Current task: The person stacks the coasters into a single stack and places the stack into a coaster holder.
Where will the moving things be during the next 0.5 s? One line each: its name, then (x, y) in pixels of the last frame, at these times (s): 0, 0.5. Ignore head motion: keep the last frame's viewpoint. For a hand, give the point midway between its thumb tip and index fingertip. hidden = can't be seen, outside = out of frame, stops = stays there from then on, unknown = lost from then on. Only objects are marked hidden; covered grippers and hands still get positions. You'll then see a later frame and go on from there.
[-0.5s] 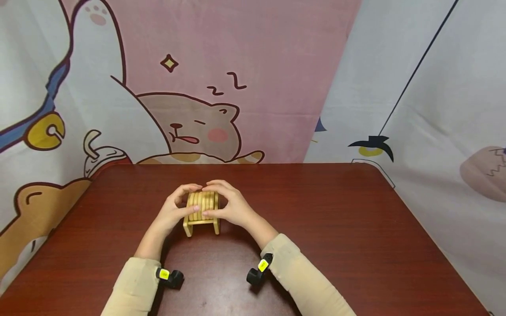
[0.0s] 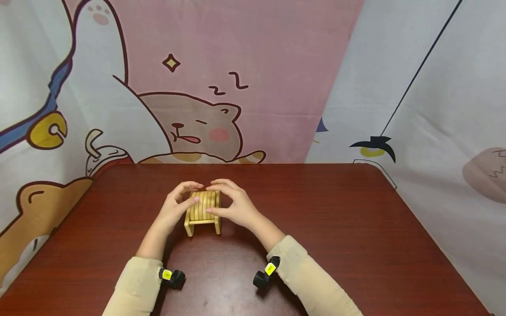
right hand: (212, 201) (226, 202)

